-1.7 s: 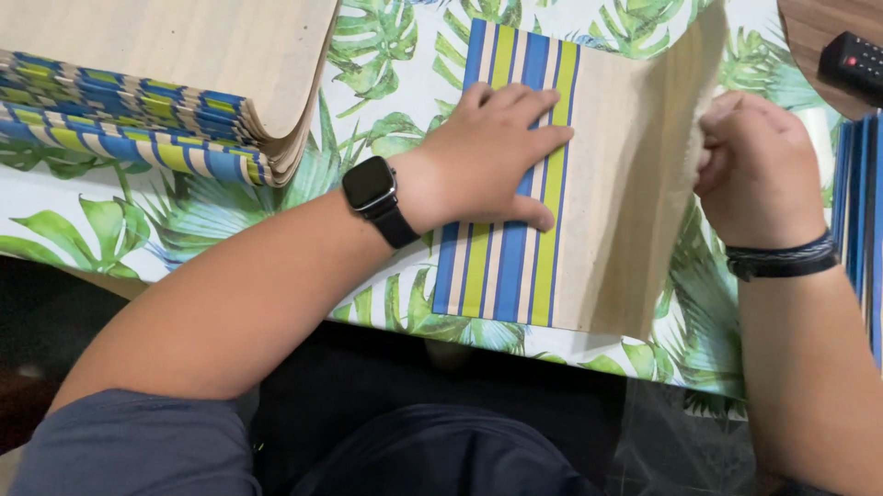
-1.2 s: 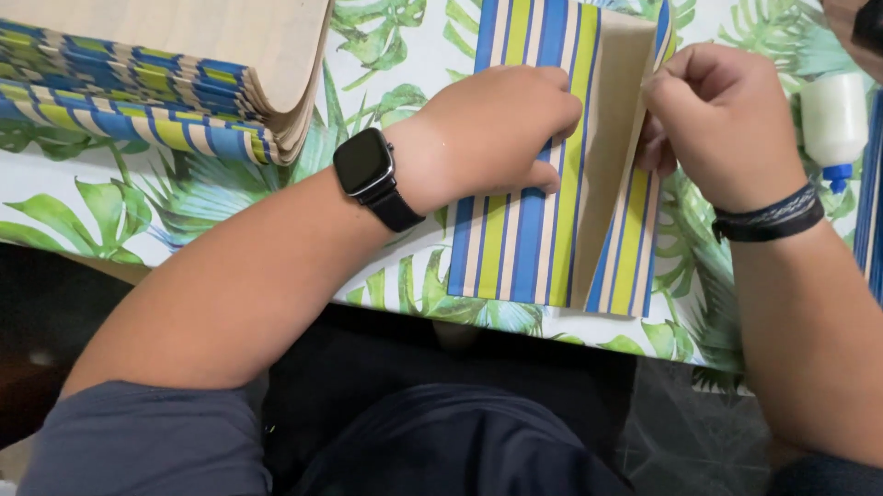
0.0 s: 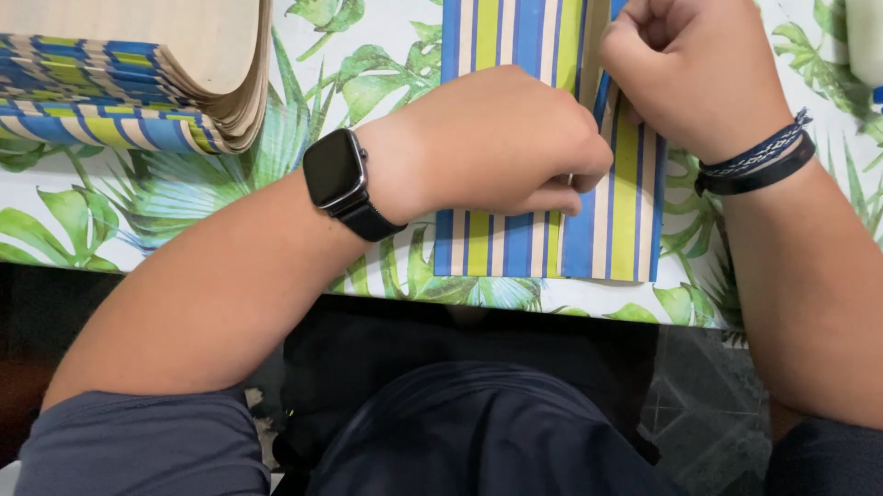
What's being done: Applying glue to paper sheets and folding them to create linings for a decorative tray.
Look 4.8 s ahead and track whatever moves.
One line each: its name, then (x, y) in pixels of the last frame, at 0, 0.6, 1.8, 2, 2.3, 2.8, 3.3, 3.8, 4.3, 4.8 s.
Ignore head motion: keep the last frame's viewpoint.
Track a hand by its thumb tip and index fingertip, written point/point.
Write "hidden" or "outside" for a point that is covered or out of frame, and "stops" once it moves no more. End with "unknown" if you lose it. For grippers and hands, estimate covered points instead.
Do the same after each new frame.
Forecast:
striped paper sheet: (555, 131) (551, 133) (554, 108) (556, 103) (556, 96) (555, 98) (553, 99) (550, 99) (550, 102) (548, 106)
left hand: (571, 198)/(555, 188) (561, 194)/(552, 180) (556, 209)/(561, 160) (559, 205)/(557, 160) (552, 170)/(547, 137) (565, 154)/(571, 11) (568, 160)/(574, 1) (563, 166)/(575, 12) (562, 170)/outside (559, 193)/outside
right hand: (635, 44)/(651, 75) (620, 45)/(637, 69) (602, 37)/outside (590, 77)/(585, 14) (586, 84)/(573, 12) (578, 91)/(569, 11) (572, 89)/outside (572, 49)/outside (558, 47)/outside (563, 113)/outside

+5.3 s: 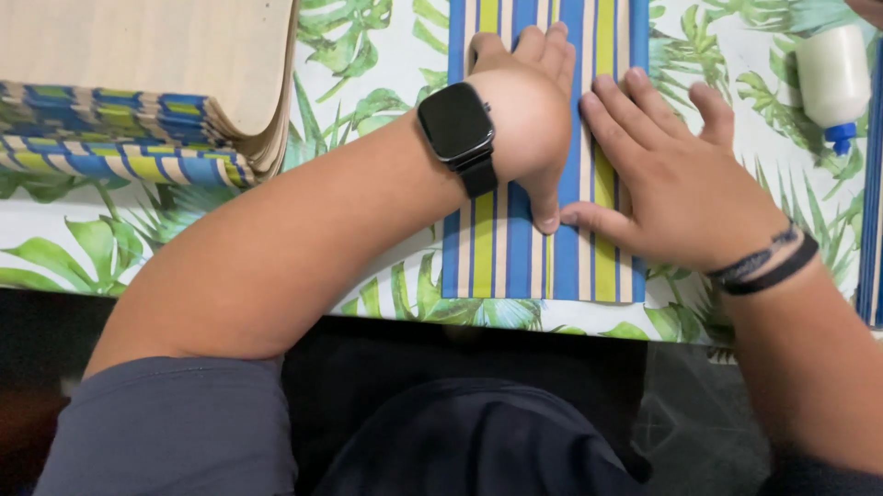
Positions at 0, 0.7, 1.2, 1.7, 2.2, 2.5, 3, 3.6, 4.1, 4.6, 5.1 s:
left hand: (557, 235)/(574, 51) (567, 239)/(571, 65) (565, 239)/(572, 75) (566, 239)/(580, 77) (570, 243)/(589, 94) (564, 246)/(574, 74) (564, 244)/(577, 74) (571, 247)/(562, 99) (568, 241)/(560, 100) (571, 243)/(572, 100) (575, 242)/(572, 107)
right hand: (564, 218)/(589, 94) (541, 339)/(564, 240) (553, 351)/(577, 218) (598, 183)/(598, 88) (564, 204)/(546, 135) (588, 140)/(601, 55) (596, 98)/outside (648, 304)/(622, 176) (655, 426)/(633, 297) (672, 366)/(620, 266) (659, 145)/(629, 99)

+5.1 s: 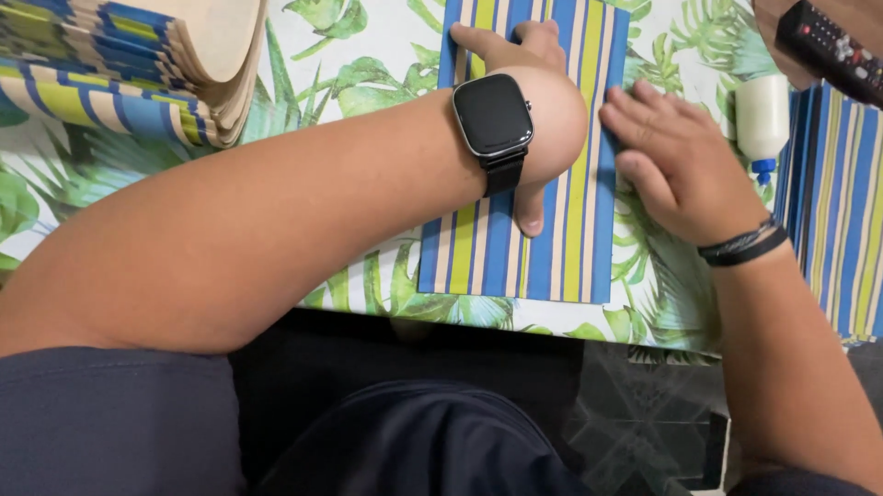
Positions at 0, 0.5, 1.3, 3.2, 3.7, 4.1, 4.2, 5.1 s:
striped paper sheet: (527, 149) (524, 145) (519, 145) hidden hidden hidden (563, 218) outside
left hand: (543, 240)/(547, 107) (541, 238)/(552, 91) (600, 165)/(631, 47) unknown
right hand: (627, 154)/(603, 106) (637, 66)/(617, 32) (636, 68)/(642, 15) (497, 436)/(524, 316) (835, 413)/(713, 283) (846, 423)/(729, 299) (829, 430)/(724, 347) outside

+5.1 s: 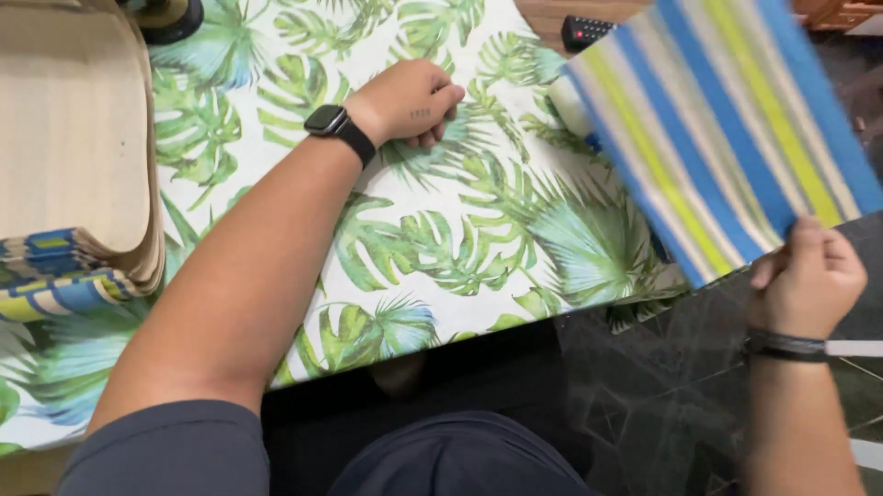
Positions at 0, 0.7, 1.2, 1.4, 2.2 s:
striped paper sheet: (724, 131) (706, 157) (699, 152) (695, 151) (691, 152)
right hand: (804, 217)/(787, 248) (760, 218)/(745, 245) (756, 218)/(740, 243) (750, 218)/(739, 242) (766, 221)/(739, 242)

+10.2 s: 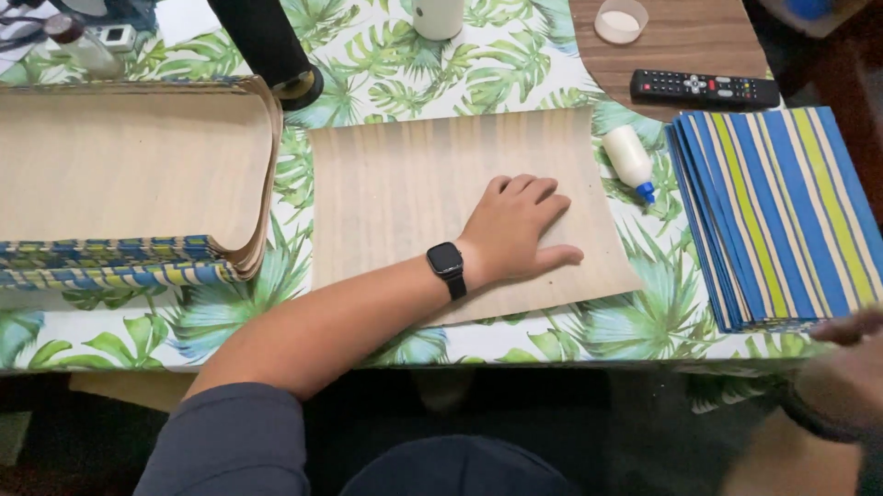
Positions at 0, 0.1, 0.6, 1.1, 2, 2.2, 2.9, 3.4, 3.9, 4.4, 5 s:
striped paper sheet: (462, 218) (462, 220) (468, 219) (472, 212) (450, 206) (446, 213) (442, 214) (433, 215) stops
white glue bottle with blue nozzle: (628, 160) (628, 160) (625, 155) (634, 132) (643, 122) (638, 120) (612, 66) (610, 71) stops
left hand: (580, 260)/(564, 210) (584, 265)/(573, 203) (569, 234)/(578, 182) (489, 117)/(505, 121) (484, 108)/(504, 109) (542, 128)/(540, 124) (572, 195)/(558, 113) stops
right hand: (861, 314)/(830, 313) (786, 228)/(769, 234) (603, 171)/(642, 179) (636, 107)/(636, 142) (647, 91)/(630, 115) (639, 92)/(629, 112) (590, 48)/(609, 58) (588, 55)/(611, 60) (586, 58)/(608, 60) (588, 57)/(608, 58) (577, 67)/(599, 63)

